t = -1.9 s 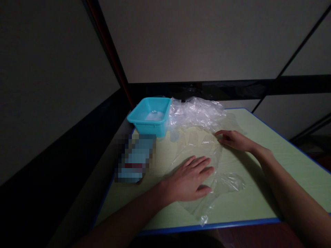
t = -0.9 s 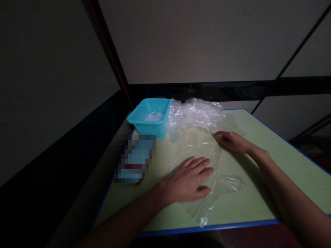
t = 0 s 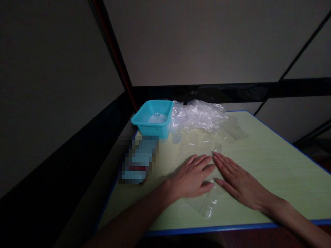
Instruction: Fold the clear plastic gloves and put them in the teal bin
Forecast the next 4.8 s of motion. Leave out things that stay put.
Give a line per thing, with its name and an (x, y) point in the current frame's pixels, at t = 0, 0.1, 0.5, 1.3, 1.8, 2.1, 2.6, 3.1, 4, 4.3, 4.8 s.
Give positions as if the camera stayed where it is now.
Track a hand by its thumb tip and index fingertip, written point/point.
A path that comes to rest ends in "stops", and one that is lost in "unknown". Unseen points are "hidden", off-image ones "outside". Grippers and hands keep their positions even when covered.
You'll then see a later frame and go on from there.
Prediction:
clear plastic bag: (203, 169) (203, 170) (203, 171) (212, 183) (216, 182) (216, 182) (214, 182) (214, 182) (212, 182) (209, 181) (205, 182)
left hand: (215, 186)/(217, 166) (215, 186)/(217, 166) (215, 188)/(216, 166) (220, 219)/(228, 189) (220, 221)/(231, 194) (221, 223)/(231, 194) (218, 218)/(231, 195) (216, 220)/(230, 195) (217, 183)/(207, 156) (214, 184)/(207, 156) unknown
right hand: (218, 182)/(213, 158) (218, 182)/(213, 158) (217, 183)/(212, 158) (192, 163)/(181, 150) (198, 156)/(191, 140) (199, 151)/(193, 137) (203, 155)/(195, 137) (202, 155)/(195, 139) (203, 151)/(195, 139) (203, 151)/(195, 138) (203, 149)/(197, 137)

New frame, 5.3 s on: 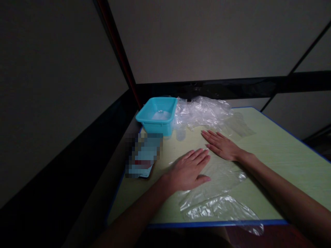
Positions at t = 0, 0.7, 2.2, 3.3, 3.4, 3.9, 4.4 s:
left hand: (212, 181)/(209, 159) (195, 183)/(193, 163) (193, 190)/(196, 171) (205, 181)/(197, 157) (197, 183)/(191, 159) (192, 185)/(186, 161) (207, 175)/(191, 149)
right hand: (207, 146)/(201, 133) (209, 144)/(205, 133) (219, 150)/(207, 138) (215, 156)/(206, 141) (215, 156)/(206, 141) (220, 152)/(211, 138) (219, 152)/(210, 138)

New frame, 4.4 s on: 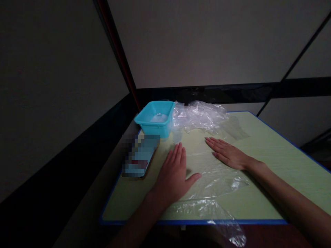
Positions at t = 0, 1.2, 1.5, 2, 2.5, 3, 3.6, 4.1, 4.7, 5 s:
clear plastic bag: (199, 179) (197, 178) (196, 177) (196, 177) (197, 178) (197, 176) (193, 169) stops
left hand: (199, 175)/(185, 150) (201, 174)/(194, 153) (187, 178)/(183, 156) (185, 179)/(180, 157) (185, 179)/(181, 158) (185, 178)/(180, 157) (181, 171)/(178, 152) stops
right hand: (213, 154)/(205, 141) (213, 154)/(205, 141) (213, 153)/(205, 141) (214, 152)/(207, 139) (221, 147)/(215, 136) (229, 140)/(220, 129) (221, 150)/(212, 137) (221, 155)/(213, 140) stops

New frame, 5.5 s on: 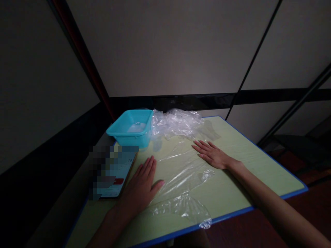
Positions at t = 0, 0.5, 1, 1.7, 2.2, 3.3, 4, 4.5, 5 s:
left hand: (162, 181)/(158, 162) (172, 173)/(165, 154) (203, 165)/(194, 150) (161, 186)/(158, 168) (163, 186)/(158, 167) unknown
right hand: (199, 156)/(192, 146) (199, 156)/(192, 146) (199, 156)/(192, 147) (199, 156)/(192, 146) (212, 185)/(211, 177) (213, 168)/(205, 159) (208, 173)/(202, 156) (210, 173)/(205, 156) (216, 173)/(210, 156)

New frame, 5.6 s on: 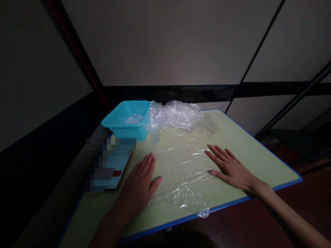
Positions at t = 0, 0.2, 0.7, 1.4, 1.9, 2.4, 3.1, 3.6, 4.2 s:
clear plastic bag: (175, 171) (175, 171) (175, 171) (177, 171) (178, 172) (178, 171) (180, 162) stops
left hand: (161, 178)/(157, 159) (161, 179)/(157, 159) (161, 178)/(156, 160) (190, 168)/(187, 147) (206, 173)/(202, 154) (174, 179)/(171, 157) (179, 169)/(175, 150) stops

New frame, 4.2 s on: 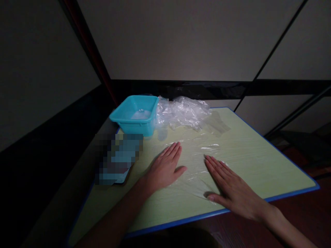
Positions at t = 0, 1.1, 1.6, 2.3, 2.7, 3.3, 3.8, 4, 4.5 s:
left hand: (186, 168)/(182, 148) (220, 186)/(211, 157) (193, 176)/(187, 154) (173, 171)/(167, 152) (173, 171)/(167, 152) (172, 170)/(168, 152) (169, 169)/(167, 151) stops
right hand: (209, 197)/(206, 163) (207, 196)/(205, 163) (207, 196)/(205, 163) (210, 196)/(208, 163) (212, 215)/(203, 177) (217, 215)/(197, 192) (220, 210)/(199, 193) (221, 209)/(199, 193) (224, 211)/(202, 195)

